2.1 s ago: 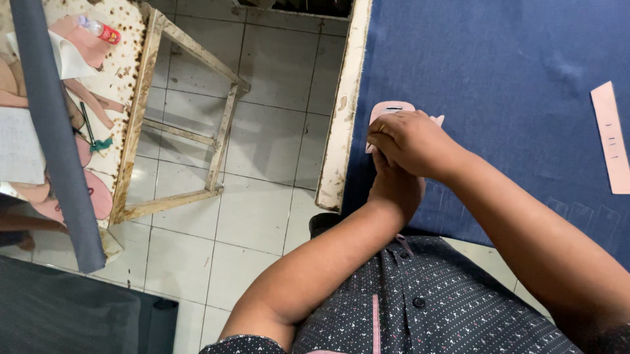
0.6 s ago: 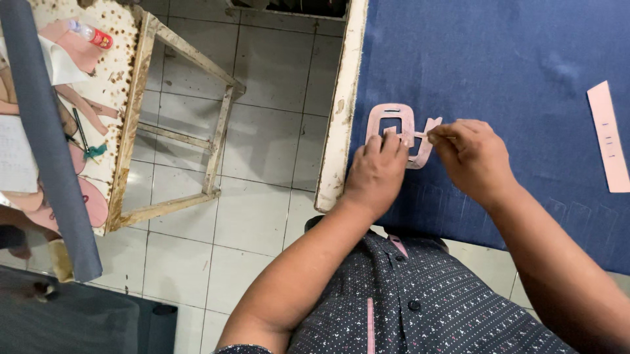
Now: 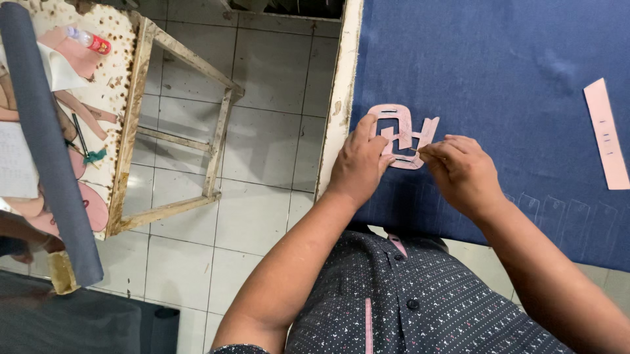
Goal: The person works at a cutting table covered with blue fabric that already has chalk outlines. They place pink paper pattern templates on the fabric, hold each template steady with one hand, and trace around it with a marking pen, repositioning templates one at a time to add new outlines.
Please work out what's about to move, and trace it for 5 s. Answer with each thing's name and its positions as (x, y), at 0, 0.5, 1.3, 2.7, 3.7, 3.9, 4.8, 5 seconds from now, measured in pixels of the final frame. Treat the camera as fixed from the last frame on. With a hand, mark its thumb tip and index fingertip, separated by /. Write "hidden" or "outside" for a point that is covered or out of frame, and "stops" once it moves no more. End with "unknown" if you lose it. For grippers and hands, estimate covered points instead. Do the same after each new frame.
pink interlocking-loop paper template: (402, 137) (400, 137) (394, 137) (379, 128) (368, 127) stops
thin marking pen: (416, 150) (404, 136) hidden (370, 133) (367, 128) (370, 133) (399, 121) (403, 117)
left hand: (391, 159)/(385, 147) (372, 148)/(379, 143) (370, 149)/(366, 145) (352, 145)/(349, 142) (356, 149)/(353, 134) (358, 148)/(354, 133) (356, 145)/(382, 130) (360, 146)/(388, 127)
right hand: (424, 156)/(425, 151) (411, 145)/(412, 142) (396, 120)/(395, 115) (377, 137)/(378, 134) (375, 134)/(378, 130) (377, 139)/(378, 135) (406, 122)/(410, 117) (405, 115)/(409, 111)

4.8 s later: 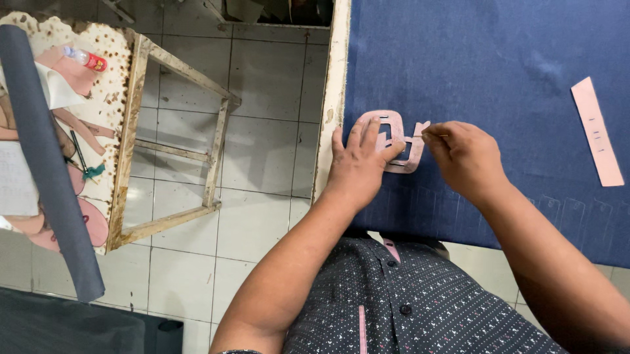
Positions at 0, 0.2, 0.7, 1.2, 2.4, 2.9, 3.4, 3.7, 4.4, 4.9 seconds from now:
pink interlocking-loop paper template: (393, 142) (392, 141) (394, 141) (396, 141) (405, 143) (414, 146) (421, 148) (430, 150) (446, 142) (485, 158)
thin marking pen: (420, 136) (424, 131) (432, 120) (429, 146) (415, 164) (429, 158) (420, 124) (438, 113) hidden hidden
left hand: (376, 159)/(401, 143) (380, 160)/(408, 140) (382, 158)/(407, 143) (379, 160)/(409, 143) (392, 166)/(389, 138) (398, 168)/(398, 141) (407, 167)/(409, 142) (416, 168)/(416, 144) (398, 170)/(392, 133) (450, 188)/(449, 166)
right hand: (427, 137)/(431, 132) (427, 130)/(430, 126) (439, 122)/(441, 117) (438, 154)/(437, 149) (419, 168)/(425, 163) (436, 161)/(440, 157) (428, 126)/(427, 122) (442, 117)/(436, 108) (471, 123)/(480, 117) (520, 179)/(522, 179)

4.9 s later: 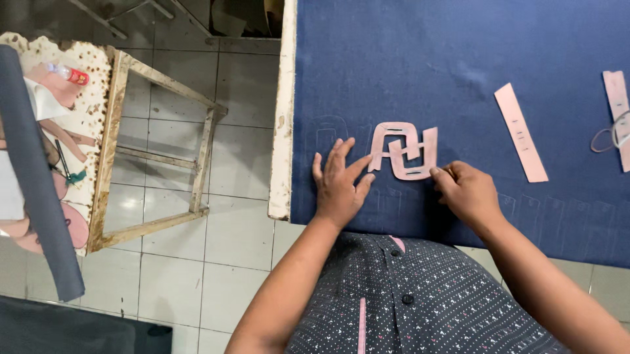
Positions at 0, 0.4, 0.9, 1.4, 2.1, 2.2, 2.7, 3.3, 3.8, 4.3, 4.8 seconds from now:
pink interlocking-loop paper template: (404, 151) (402, 150) (400, 149) (400, 149) (400, 149) (399, 148) (401, 150) (394, 145) (395, 129) (399, 148) (402, 149)
left hand: (371, 180)/(369, 159) (366, 175)/(368, 158) (365, 173)/(366, 155) (365, 173)/(367, 156) (364, 173)/(367, 156) (364, 173)/(367, 156) (363, 175)/(370, 158) (406, 183)/(406, 162) (404, 188)/(400, 160) (406, 177)/(404, 160) (400, 176)/(405, 157)
right hand: (438, 170)/(443, 171) (436, 170)/(438, 144) (433, 171)/(435, 142) (433, 172)/(435, 143) (432, 173)/(435, 145) (432, 173)/(434, 145) (431, 174)/(435, 145) (400, 143)/(398, 136) (374, 154)/(372, 153) (399, 120)/(398, 118) (431, 147)/(434, 140)

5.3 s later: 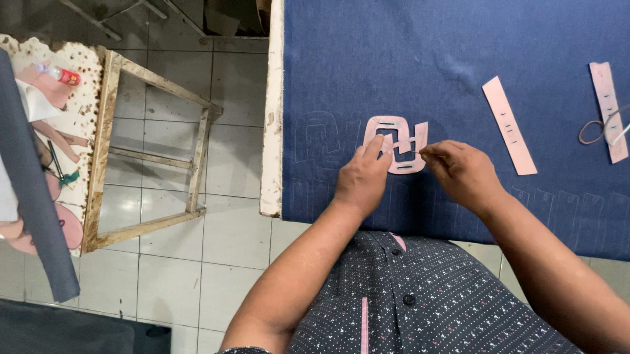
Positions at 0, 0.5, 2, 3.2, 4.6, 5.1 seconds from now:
thin marking pen: (418, 152) (406, 155) (381, 152) hidden (408, 164) (420, 139)
left hand: (382, 164)/(387, 150) (373, 155)/(380, 145) (363, 151)/(370, 147) (369, 155)/(370, 147) (391, 165)/(397, 142) (391, 159)/(405, 144)
right hand: (426, 158)/(425, 153) (413, 161)/(411, 156) (387, 162)/(384, 156) (394, 148)/(393, 144) (412, 170)/(411, 164) (428, 138)/(429, 133)

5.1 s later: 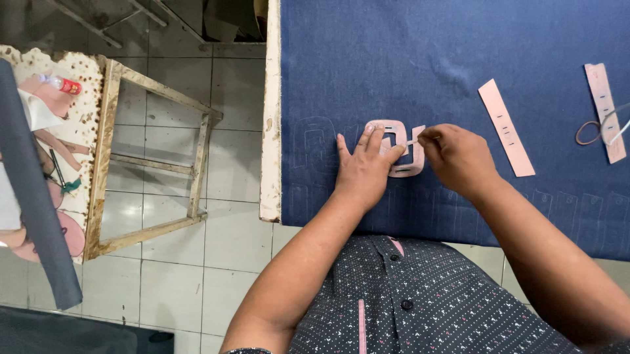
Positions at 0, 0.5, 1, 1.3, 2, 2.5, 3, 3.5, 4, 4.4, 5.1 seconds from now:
pink interlocking-loop paper template: (395, 148) (393, 149) (394, 149) (394, 148) (395, 148) (395, 149) (395, 149) (393, 151) (395, 149) (389, 148) (463, 150)
thin marking pen: (415, 142) (415, 131) (430, 125) (429, 135) (417, 155) (409, 169) (415, 161) (387, 127) hidden hidden (510, 148)
pink slotted paper strip with slanted end: (506, 129) (506, 129) (506, 129) (506, 129) (506, 129) (506, 129) (506, 129) (506, 129) (506, 129) (586, 83) (574, 105)
left hand: (388, 162)/(402, 146) (386, 162)/(401, 146) (387, 163)/(401, 147) (387, 165)/(400, 146) (367, 154)/(384, 145) (388, 170)/(385, 146) (388, 170)/(387, 144) (385, 165)/(386, 143) (386, 169)/(386, 135) (377, 155)/(370, 125) (452, 191)/(442, 190)
right hand: (424, 140)/(424, 136) (422, 133)/(422, 130) (435, 125)/(434, 120) (435, 143)/(434, 138) (394, 177)/(392, 171) (414, 172)/(416, 168) (419, 162)/(421, 157) (396, 130)/(392, 125) (453, 142)/(447, 126) (546, 114)/(546, 98) (492, 155)/(489, 160)

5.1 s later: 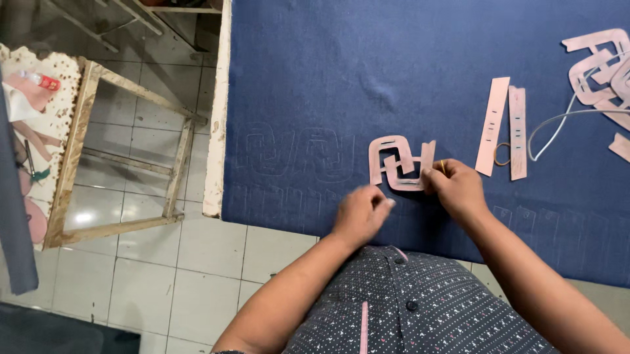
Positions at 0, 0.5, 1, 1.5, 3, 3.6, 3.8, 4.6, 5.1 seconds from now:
pink interlocking-loop paper template: (402, 163) (394, 163) (391, 163) (390, 160) (389, 159) (389, 158) (374, 145) (380, 156) (389, 158)
thin marking pen: (442, 164) (436, 160) (434, 159) (434, 161) (432, 160) (414, 141) (412, 143) (408, 150) (405, 155)
left hand: (388, 201)/(382, 200) (361, 187)/(360, 172) (359, 184)/(358, 171) (359, 182)/(357, 170) (360, 181)/(357, 169) (395, 185)/(385, 164) (398, 200)/(392, 174) (391, 184)/(387, 162) (390, 185)/(389, 165)
right hand: (425, 169)/(426, 174) (419, 164)/(430, 162) (422, 164)/(427, 141) (421, 164)/(427, 142) (422, 163)/(425, 140) (409, 146)/(409, 135) (376, 156)/(374, 152) (369, 133)/(366, 130) (410, 153)/(411, 151)

